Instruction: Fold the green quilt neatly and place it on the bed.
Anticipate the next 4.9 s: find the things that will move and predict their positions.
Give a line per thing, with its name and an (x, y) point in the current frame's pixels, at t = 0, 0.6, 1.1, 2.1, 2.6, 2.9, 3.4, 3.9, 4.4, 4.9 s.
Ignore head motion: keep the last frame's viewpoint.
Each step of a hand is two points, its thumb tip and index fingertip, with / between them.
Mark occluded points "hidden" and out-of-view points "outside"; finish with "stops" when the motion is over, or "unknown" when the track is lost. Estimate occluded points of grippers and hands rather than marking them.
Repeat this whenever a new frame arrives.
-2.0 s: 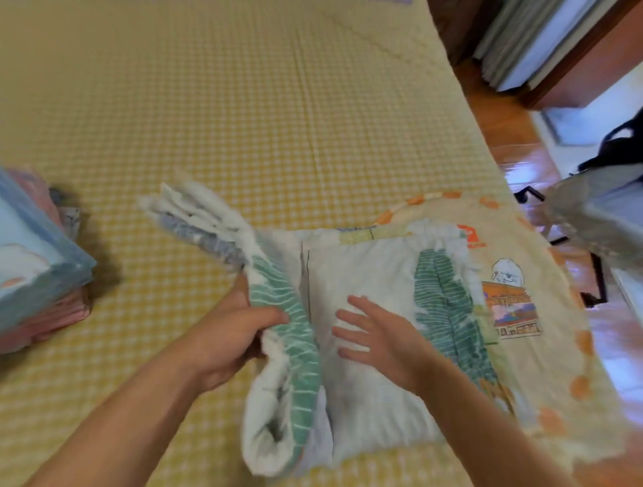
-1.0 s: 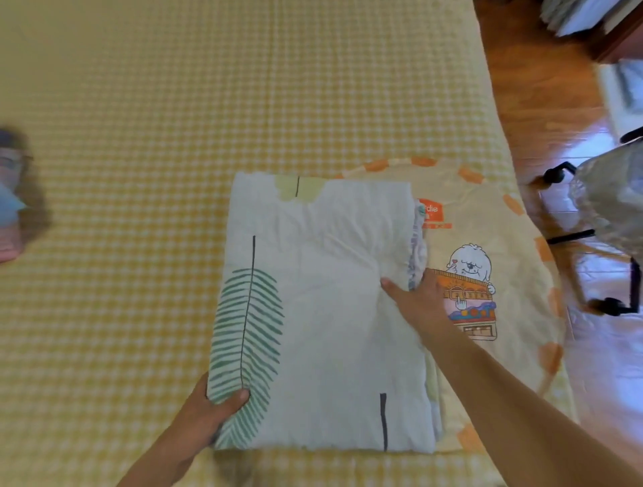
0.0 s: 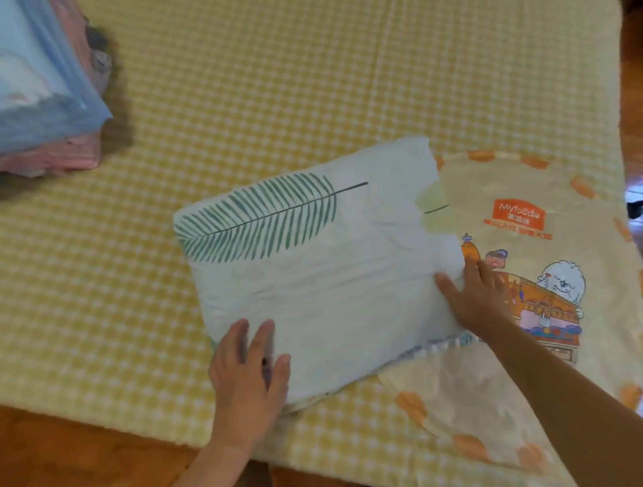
white quilt with green leaf print: (321, 274) (351, 275) (475, 317) (476, 286) stops
light blue embroidered quilt: (40, 85) (40, 85) (40, 85) (40, 85) (40, 85) (40, 85) (40, 85) outside outside outside
left hand: (281, 352)/(268, 322) (269, 284)/(272, 257) (401, 334)/(370, 278) (439, 357)/(432, 316) (324, 403)/(301, 374) (18, 417)/(68, 390) outside outside unknown
right hand: (438, 273)/(466, 259) (506, 272)/(509, 254) (639, 377)/outside (548, 364)/(562, 335) (608, 406)/(625, 359) (301, 310)/(311, 271) outside/(15, 208) (9, 66)/(37, 91) outside unknown

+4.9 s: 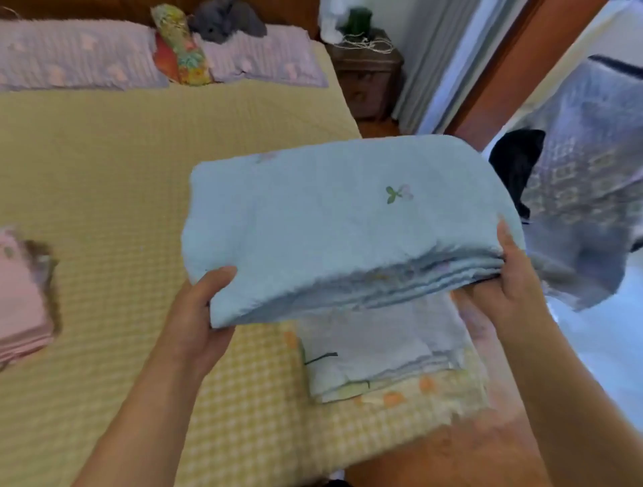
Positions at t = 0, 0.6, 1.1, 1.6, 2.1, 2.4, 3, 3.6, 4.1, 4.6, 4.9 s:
light blue embroidered quilt: (352, 223) (379, 307) (378, 310) (378, 310) (378, 310) (378, 310) (378, 310) (378, 310) (378, 310) (378, 310) hidden
pink floral blanket: (20, 301) (20, 301) (20, 301) (20, 301) (20, 301) (20, 301) outside outside outside (397, 279) (381, 315)
left hand: (235, 276)/(251, 248) (363, 312)/(350, 284) (367, 303)/(357, 281) (352, 347)/(341, 322) (185, 446)/(183, 440) outside outside outside outside (317, 362)/(313, 350) (317, 382)/(322, 383)
right hand: (499, 224)/(477, 224) (430, 277)/(439, 259) (402, 270)/(409, 256) (422, 299)/(430, 282) (272, 334)/(273, 320) (26, 398)/(34, 389) outside/(13, 382) outside (159, 320)/(180, 297) (488, 302)/(482, 279) (453, 329)/(447, 322)

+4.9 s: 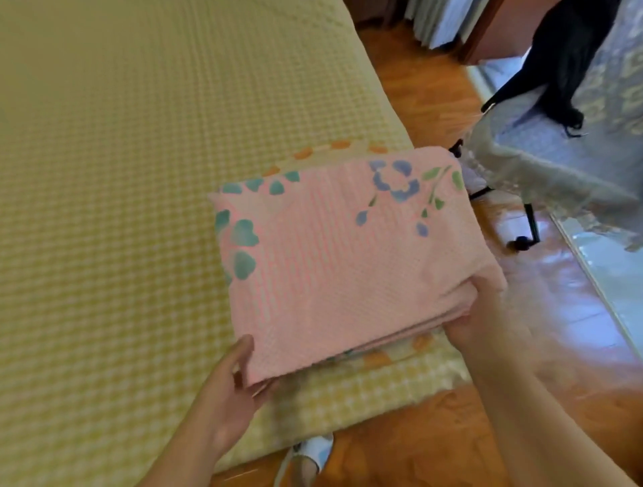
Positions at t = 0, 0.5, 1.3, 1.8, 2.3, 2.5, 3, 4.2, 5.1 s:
pale blue-green sheet with small flowers: outside outside outside outside outside outside outside outside (357, 265)
left hand: (260, 346)/(268, 346) (317, 215)/(299, 186) (314, 296)/(301, 262) (90, 400)/(87, 387) outside outside outside outside (333, 221)/(319, 189)
right hand: (460, 274)/(453, 265) (387, 177)/(401, 154) (411, 251)/(421, 225) (172, 295)/(179, 273) outside outside outside outside (380, 188)/(396, 162)

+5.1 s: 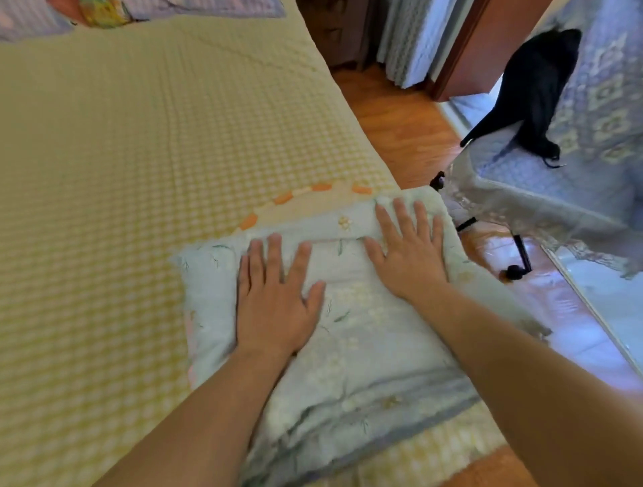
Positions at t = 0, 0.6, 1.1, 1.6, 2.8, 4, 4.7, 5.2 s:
pale blue cloth with pink edge: outside outside outside outside outside (375, 336) (348, 314) (348, 314)
left hand: (317, 281)/(300, 244) (272, 353)/(247, 309) outside outside outside (228, 420)/(192, 352) (282, 293)/(255, 261) (262, 294)/(222, 264)
right hand: (369, 239)/(384, 208) (411, 266)/(416, 232) (122, 338)/(122, 310) outside outside (561, 311)/(556, 291) (378, 248)/(383, 214) (427, 211)/(442, 187)

